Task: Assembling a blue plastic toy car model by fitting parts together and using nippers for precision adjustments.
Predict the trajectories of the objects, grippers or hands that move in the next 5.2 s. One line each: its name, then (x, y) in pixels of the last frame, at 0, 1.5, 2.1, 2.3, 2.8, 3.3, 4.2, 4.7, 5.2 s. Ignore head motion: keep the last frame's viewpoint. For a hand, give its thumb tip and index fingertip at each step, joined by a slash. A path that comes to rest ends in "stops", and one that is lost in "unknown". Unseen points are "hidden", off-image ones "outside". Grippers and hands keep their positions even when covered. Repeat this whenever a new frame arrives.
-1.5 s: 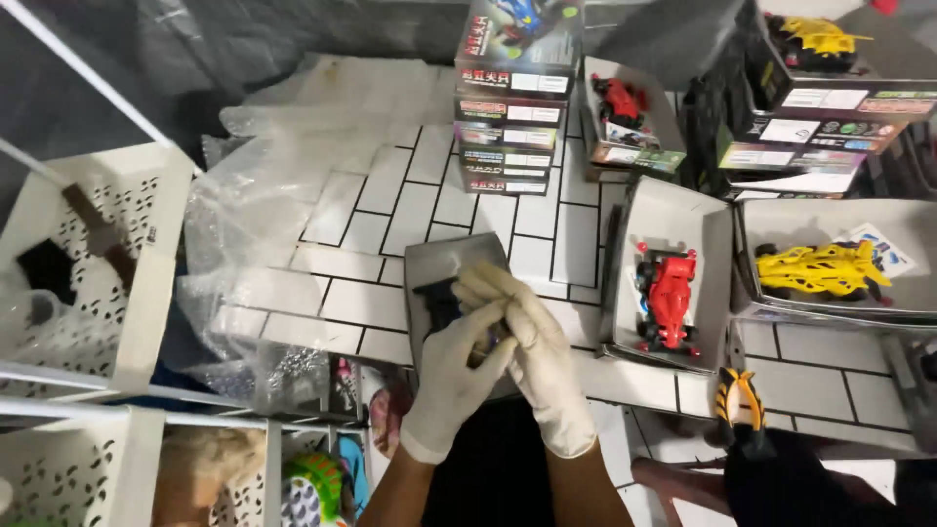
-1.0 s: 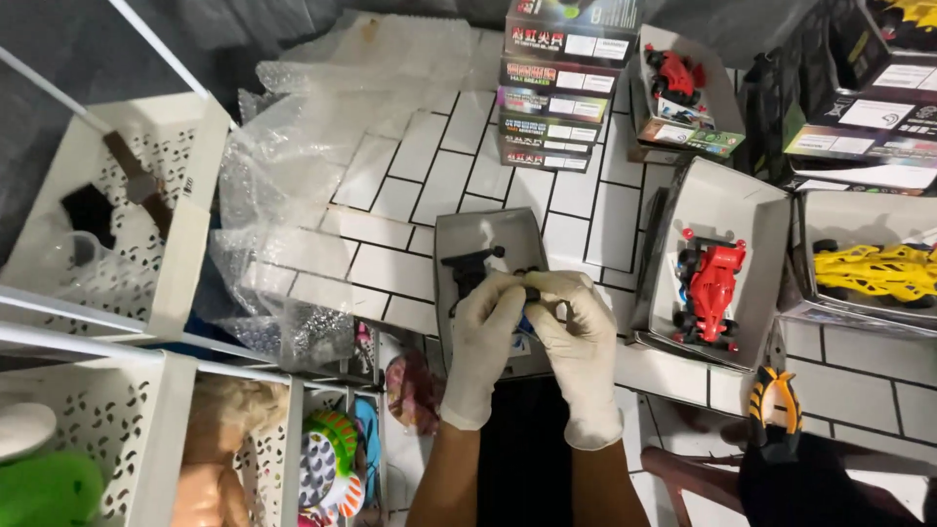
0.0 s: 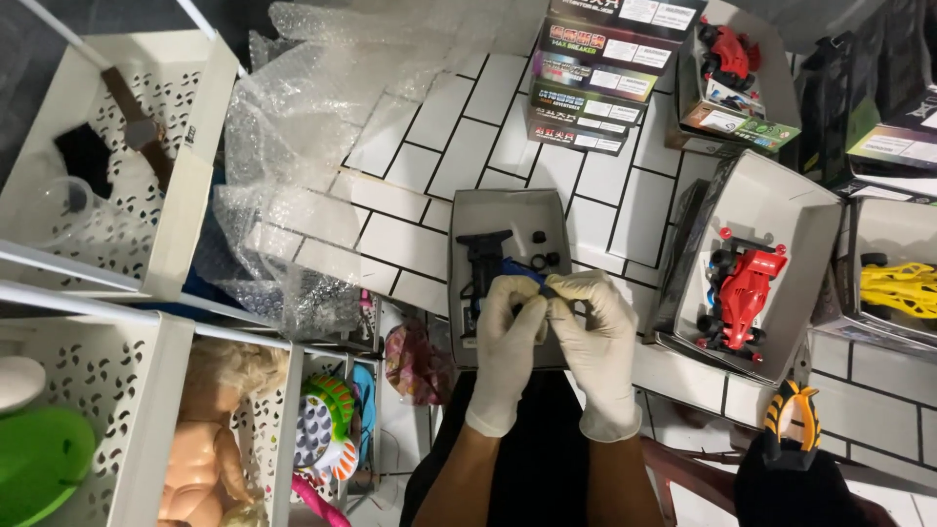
small silver toy motor: (546, 293) (543, 290) hidden hidden hidden (512, 296) (521, 289) (541, 289) (551, 286)
left hand: (542, 302)/(541, 297) (539, 309)/(551, 275) (508, 320)/(506, 259) (464, 304)/(465, 256) (495, 310)/(496, 248) (506, 304)/(498, 304) (514, 298)/(508, 292) (533, 301)/(528, 295) (544, 302)/(535, 291)
right hand: (548, 293)/(554, 285) (541, 293)/(542, 288) (559, 258)/(562, 262) (550, 249)/(553, 237) (505, 300)/(499, 277) (518, 300)/(518, 286) (527, 290)/(527, 281) (547, 290)/(548, 288) (552, 280)/(547, 280)

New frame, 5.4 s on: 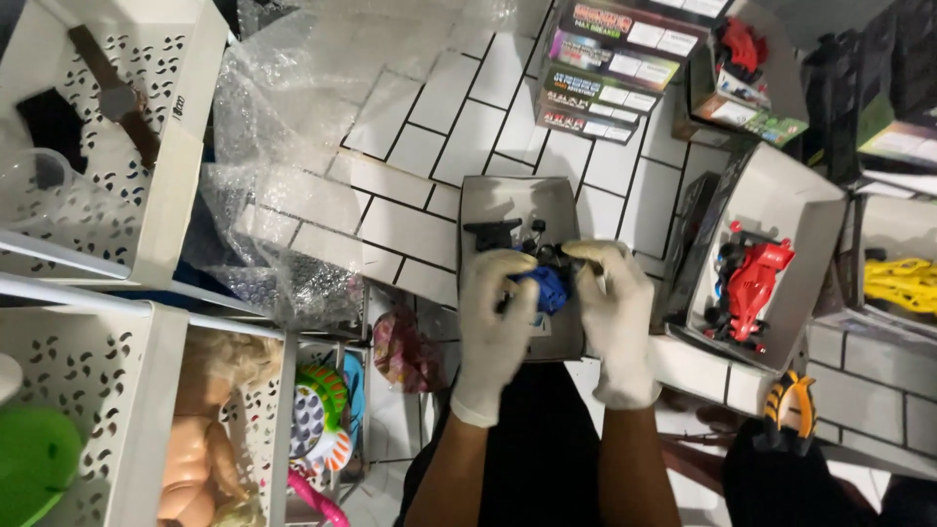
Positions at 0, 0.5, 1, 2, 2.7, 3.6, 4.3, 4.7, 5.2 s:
black toy car chassis: (492, 244) (492, 244) (492, 274) (488, 256) (479, 267) (497, 270) (537, 278) (505, 238) (489, 257)
small silver toy motor: (577, 261) hidden hidden hidden (499, 278) hidden (565, 286) hidden hidden
left hand: (535, 281)/(534, 272) (475, 267)/(476, 256) (467, 267)/(467, 252) (478, 272)/(490, 255) (482, 282)/(459, 273) (500, 284)/(485, 273) (514, 276)/(501, 256) (515, 248)/(504, 240) (487, 278)/(481, 260)
right hand: (580, 262)/(565, 252) (504, 302)/(505, 279) (504, 310)/(509, 292) (504, 308)/(496, 279) (492, 297)/(511, 249) (508, 295)/(523, 294) (552, 286)/(568, 272) (562, 283)/(557, 266) (543, 293)/(530, 277)

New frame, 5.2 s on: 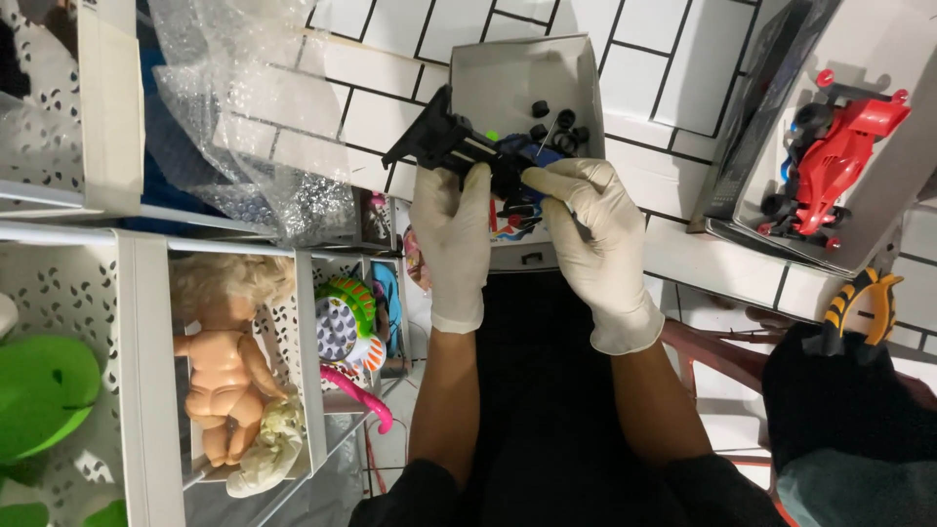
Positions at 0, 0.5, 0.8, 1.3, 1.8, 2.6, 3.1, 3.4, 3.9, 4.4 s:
black toy car chassis: (471, 151) (470, 151) (482, 168) (484, 154) (523, 155) (498, 164) stops
yellow and black pliers: (867, 293) (867, 293) (867, 293) (867, 293) (867, 293) (867, 293) (868, 288) (869, 286) outside (641, 272)
small silver toy motor: hidden hidden hidden hidden (604, 171) (547, 211) (505, 172) (535, 175) (556, 171) (519, 195)
left hand: (484, 177)/(475, 156) (475, 161)/(459, 132) (476, 175)/(473, 161) (482, 151)/(477, 147) (509, 171)/(491, 134) (553, 238)/(543, 192) (514, 187)/(508, 156) (541, 189)/(542, 152) (567, 194)/(576, 156) (532, 207)/(549, 180)
right hand: (549, 191)/(529, 172) (547, 189)/(522, 182) (543, 189)/(522, 186) (551, 189)/(533, 176) (574, 173)/(597, 153) (537, 199)/(553, 167) (842, 263)/(836, 278) (812, 294)/(853, 308) outside (638, 293)/(660, 293)

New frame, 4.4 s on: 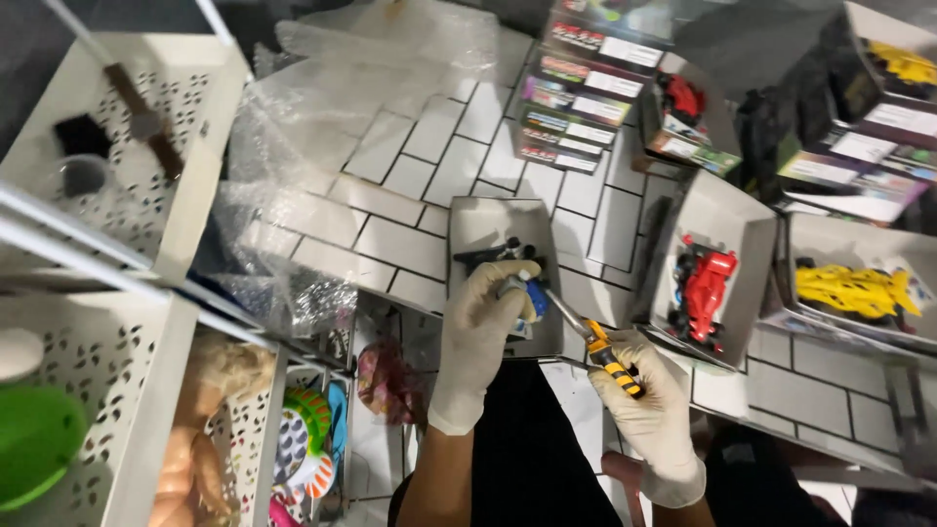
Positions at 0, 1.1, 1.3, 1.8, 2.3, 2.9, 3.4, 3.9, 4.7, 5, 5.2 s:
black toy car chassis: (480, 263) (480, 263) (480, 263) (480, 263) (480, 263) (480, 263) (480, 263) (480, 263) (508, 298) (513, 278) (516, 272)
yellow and black pliers: (597, 343) (560, 337) (561, 336) (568, 332) (549, 344) (617, 354) (585, 306) (580, 291) (584, 294) (583, 283) (583, 283)
small silver toy motor: (515, 283) (495, 300) (509, 303) (511, 312) (503, 308) hidden hidden hidden hidden hidden hidden
left hand: (524, 291)/(536, 273) (514, 296)/(521, 297) (525, 299)/(530, 288) (532, 299)/(536, 306) (526, 293)/(530, 303) (505, 262)/(497, 246) (478, 236)/(479, 231) (494, 266)/(487, 251) (525, 277)/(529, 270) (520, 251)/(519, 228) (525, 235)/(528, 216)
right hand: (593, 371)/(609, 368) (557, 364)/(569, 353) (556, 364)/(564, 349) (561, 366)/(572, 348) (540, 366)/(546, 359) (616, 387)/(611, 375) (571, 352)/(579, 329) (560, 345)/(570, 307) (573, 351)/(588, 318) (560, 326)/(567, 291) (516, 300)/(527, 260)

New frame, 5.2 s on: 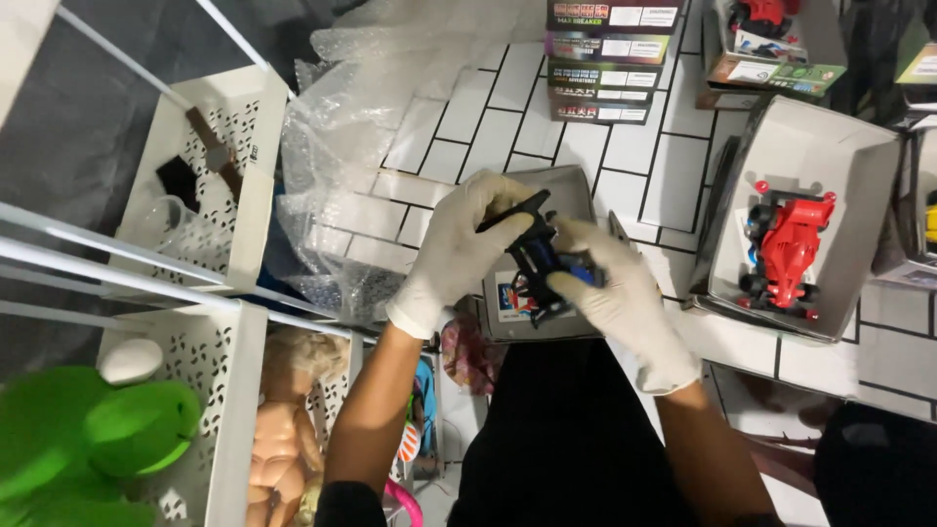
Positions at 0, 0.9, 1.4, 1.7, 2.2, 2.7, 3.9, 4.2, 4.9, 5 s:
black toy car chassis: (533, 255) (536, 257) (532, 265) (531, 267) (535, 275) (534, 272) (541, 271) (538, 271) stops
left hand: (531, 218)/(533, 197) (515, 262)/(517, 224) (529, 284)/(521, 263) (530, 271)/(511, 239) (537, 283)/(515, 242) (546, 289)/(516, 238) (557, 284)/(520, 237) stops
right hand: (541, 282)/(547, 240) (527, 257)/(521, 226) (514, 254)/(526, 246) (536, 239)/(529, 235) (528, 258)/(525, 244) (525, 263)/(528, 248) (536, 269)/(540, 255) (527, 269)/(530, 255) (525, 274)/(526, 254) (532, 268)/(536, 245)

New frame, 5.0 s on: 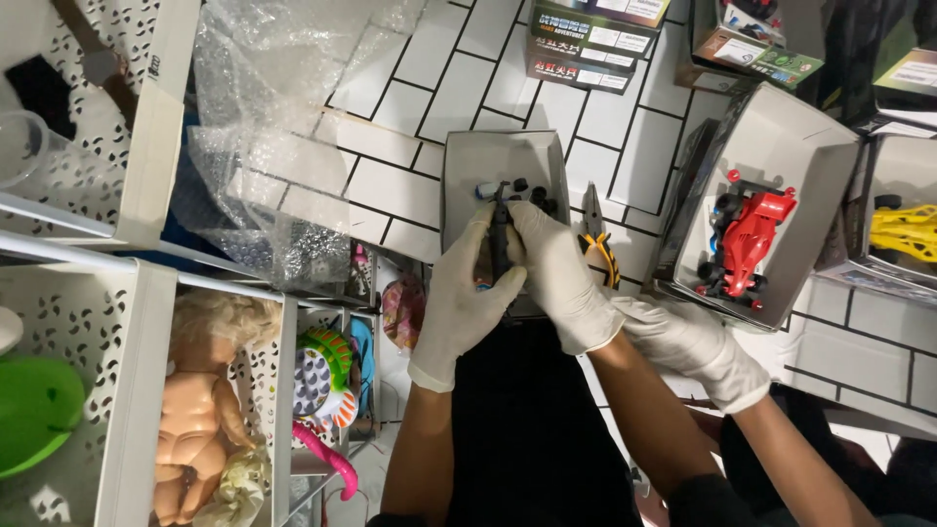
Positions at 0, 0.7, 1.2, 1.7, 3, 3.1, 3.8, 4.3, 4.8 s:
black toy car chassis: (499, 240) (481, 243) (486, 255) (498, 245) (493, 234) (494, 233) (486, 236) (499, 240) (475, 224)
left hand: (532, 264)/(498, 200) (503, 266)/(489, 205) (515, 280)/(490, 212) (516, 268)/(500, 204) (519, 253)/(508, 223) (509, 247)/(505, 224) (512, 258)/(488, 189) (510, 255)/(516, 224) (480, 242)/(484, 207)
right hand: (501, 237)/(506, 212) (483, 226)/(489, 208) (493, 257)/(488, 215) (498, 236)/(494, 231) (505, 222)/(507, 221) (513, 215)/(510, 205) (518, 223)/(523, 201) (529, 222)/(525, 204) (535, 221)/(531, 210)

